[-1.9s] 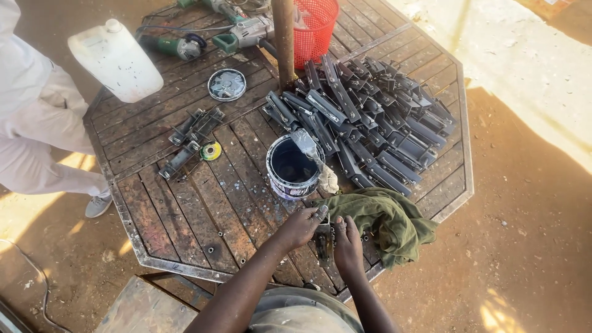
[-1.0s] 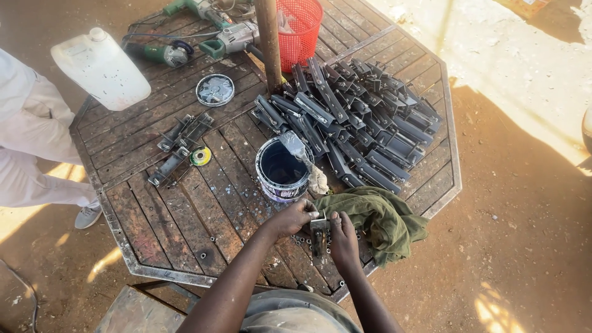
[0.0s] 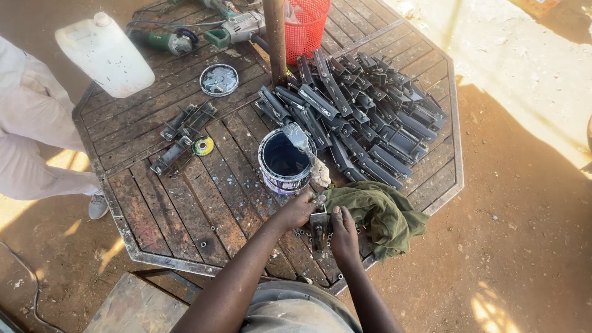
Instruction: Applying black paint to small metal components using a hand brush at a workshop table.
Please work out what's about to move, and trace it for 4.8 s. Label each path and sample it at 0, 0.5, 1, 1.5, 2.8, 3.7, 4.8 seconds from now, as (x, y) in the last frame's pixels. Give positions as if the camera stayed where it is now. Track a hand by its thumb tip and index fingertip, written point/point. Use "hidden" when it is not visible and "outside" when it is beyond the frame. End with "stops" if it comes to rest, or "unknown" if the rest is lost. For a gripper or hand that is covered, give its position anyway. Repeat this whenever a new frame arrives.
metal angle bracket: (319, 229) (321, 217) (264, 208) (242, 219) (201, 202) (217, 177) (209, 174)
long thin bolts: hidden hidden (322, 190) (245, 209) (208, 186) (220, 169) (233, 156)
left hand: (325, 197)/(319, 206) (318, 214)/(318, 213) (257, 195)/(256, 195) (242, 216)/(244, 216) (186, 200)/(197, 202) (209, 174)/(215, 174) (209, 171)/(211, 177)
right hand: (339, 205)/(334, 222) (351, 206)/(344, 215) (321, 198)/(319, 204) (240, 220)/(248, 212) (203, 186)/(210, 192) (214, 168)/(218, 175) (235, 158)/(233, 171)

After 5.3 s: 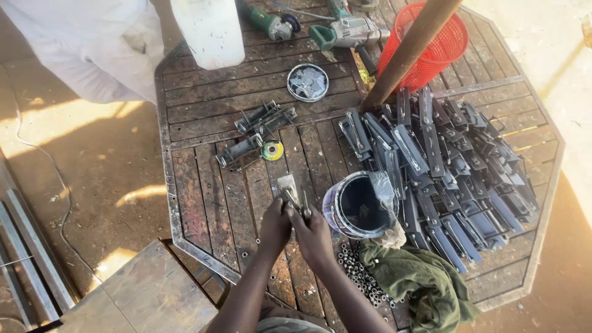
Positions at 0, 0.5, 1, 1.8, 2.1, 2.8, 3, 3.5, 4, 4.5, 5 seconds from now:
metal angle bracket: (289, 194) (300, 205) (303, 210) (275, 180) (271, 184) (251, 201) (269, 196) (313, 178) (300, 190) (292, 184) (308, 186)
paintbrush with rag-wrapped handle: (388, 207) (388, 207) (388, 207) (388, 207) (388, 207) (388, 207) (388, 207) (388, 207) (388, 192) (407, 200) (404, 210)
long thin bolts: (304, 203) (324, 207) (320, 214) (336, 193) (297, 199) (279, 162) (317, 170) stops
left hand: (294, 205)/(293, 208) (301, 207)/(297, 212) (288, 197)/(286, 192) (243, 180)/(249, 178) (256, 182)/(250, 177) (229, 188)/(235, 190) (252, 176)/(255, 176) (304, 204)/(305, 217) (290, 210)/(294, 216) (286, 201)/(289, 208) (299, 202)/(303, 212)
right hand: (292, 217)/(293, 215) (323, 204)/(323, 219) (311, 222)/(317, 230) (328, 200)/(328, 204) (292, 217)/(291, 216) (280, 178)/(283, 169) (278, 203)/(277, 191) (310, 191)/(313, 187) (375, 208)/(394, 201) (432, 215)/(436, 212) (436, 218)/(427, 209)

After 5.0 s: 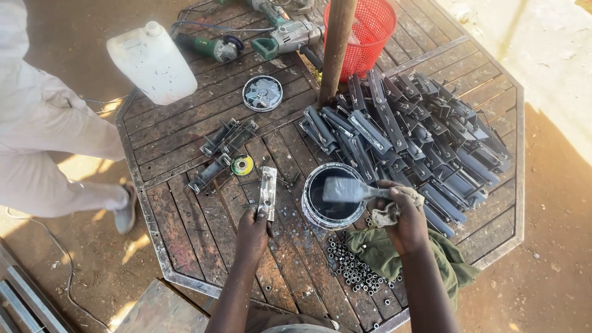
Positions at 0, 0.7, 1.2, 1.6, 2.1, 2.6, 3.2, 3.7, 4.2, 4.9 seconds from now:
metal angle bracket: (267, 193) (283, 195) (276, 196) (272, 194) (268, 189) (272, 181) (282, 182) (292, 194) (308, 188) (311, 190)
paintbrush with rag-wrapped handle: (366, 193) (338, 185) (349, 181) (359, 184) (329, 189) (367, 183) (368, 179) (340, 171) (364, 164) (378, 164)
left hand: (263, 210)/(269, 219) (276, 208)/(280, 218) (266, 208)/(273, 216) (263, 209)/(269, 215) (264, 209)/(267, 212) (258, 202)/(261, 202) (260, 198)/(264, 199) (279, 192)/(288, 202) (274, 192)/(284, 200) (278, 198)/(287, 208)
right hand: (389, 193)/(379, 186) (355, 187)/(350, 184) (367, 192)/(360, 189) (363, 180)/(361, 181) (324, 191)/(330, 189) (375, 178)/(373, 180) (384, 171)/(378, 177) (351, 154)/(350, 163) (374, 153)/(372, 161) (386, 156)/(383, 164)

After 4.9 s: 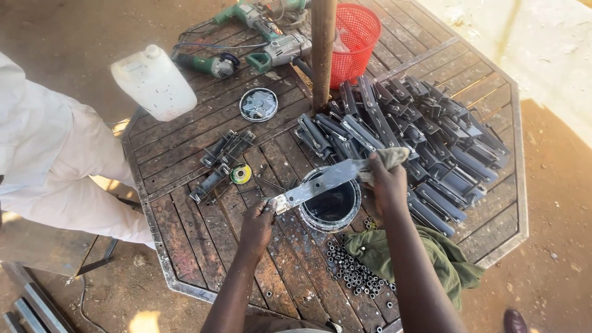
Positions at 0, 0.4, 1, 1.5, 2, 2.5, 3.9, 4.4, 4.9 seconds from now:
metal angle bracket: (302, 192) (299, 195) (290, 189) (306, 195) (303, 184) (314, 197) (317, 191) (324, 201) (328, 200)
paintbrush with rag-wrapped handle: (367, 165) (345, 171) (325, 202) (343, 193) (341, 210) (380, 161) (380, 182) (391, 175) (376, 190)
left hand: (270, 201)/(278, 212) (265, 199)/(273, 211) (267, 202)/(275, 208) (281, 208)/(276, 219) (287, 202)/(290, 209) (289, 215)/(291, 226) (295, 211)/(299, 214) (301, 215)/(309, 218) (308, 213)/(303, 226)
right hand: (371, 156)/(370, 164) (349, 162)/(351, 168) (327, 205)/(325, 200) (349, 192)/(348, 191) (339, 217)/(336, 206) (382, 163)/(384, 157) (379, 184)/(382, 178) (396, 180)/(392, 176) (382, 180)/(379, 181)

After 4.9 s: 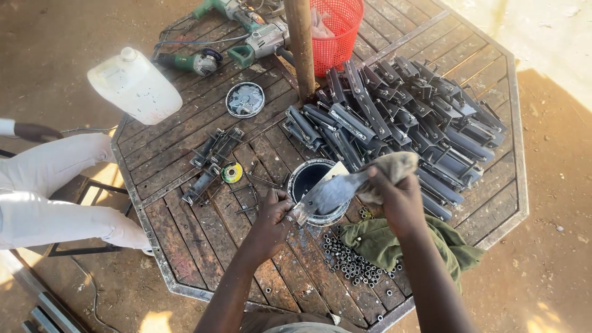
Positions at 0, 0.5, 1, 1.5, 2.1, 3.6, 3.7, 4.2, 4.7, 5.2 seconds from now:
metal angle bracket: (315, 194) (314, 189) (302, 190) (310, 198) (308, 195) (261, 194) (260, 194) (282, 189) (293, 188) (301, 188)
paintbrush with rag-wrapped handle: (361, 181) (371, 169) (366, 197) (338, 208) (331, 212) (309, 184) (312, 180) (355, 176) (322, 183) (346, 177)
left hand: (296, 209)/(292, 223) (293, 208)/(290, 223) (277, 216)/(282, 222) (292, 218)/(291, 220) (290, 214)/(293, 231) (247, 213)/(251, 226) (247, 213)/(250, 225) (260, 202)/(269, 212) (277, 205)/(272, 202) (273, 211)/(267, 200)
right hand: (366, 170)/(364, 172) (365, 177)/(372, 170) (374, 204)/(366, 198) (325, 222)/(304, 207) (321, 212)/(304, 217) (311, 189)/(313, 185) (310, 185)/(315, 186) (367, 170)/(366, 178) (329, 168)/(330, 170) (354, 170)/(350, 178)

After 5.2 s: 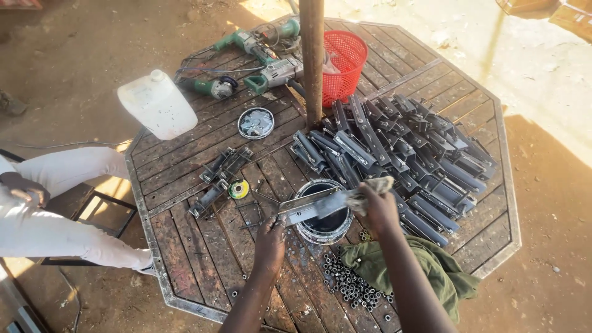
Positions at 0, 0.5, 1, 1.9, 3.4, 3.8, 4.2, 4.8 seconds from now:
paintbrush with rag-wrapped handle: (352, 197) (332, 215) (349, 228) (354, 208) (324, 229) (376, 199) (374, 205) (398, 213)
left hand: (280, 225)/(275, 216) (284, 225)/(291, 220) (284, 217)/(283, 212) (286, 217)/(286, 214) (279, 218)/(285, 216) (275, 219)/(274, 216) (275, 220)/(283, 224) (277, 212)/(278, 206)
right hand: (359, 191)/(355, 198) (324, 221)/(326, 213) (344, 237)/(339, 225) (356, 218)/(357, 208) (317, 233)/(325, 227) (380, 204)/(382, 206) (374, 212)/(380, 203) (410, 209)/(413, 209)

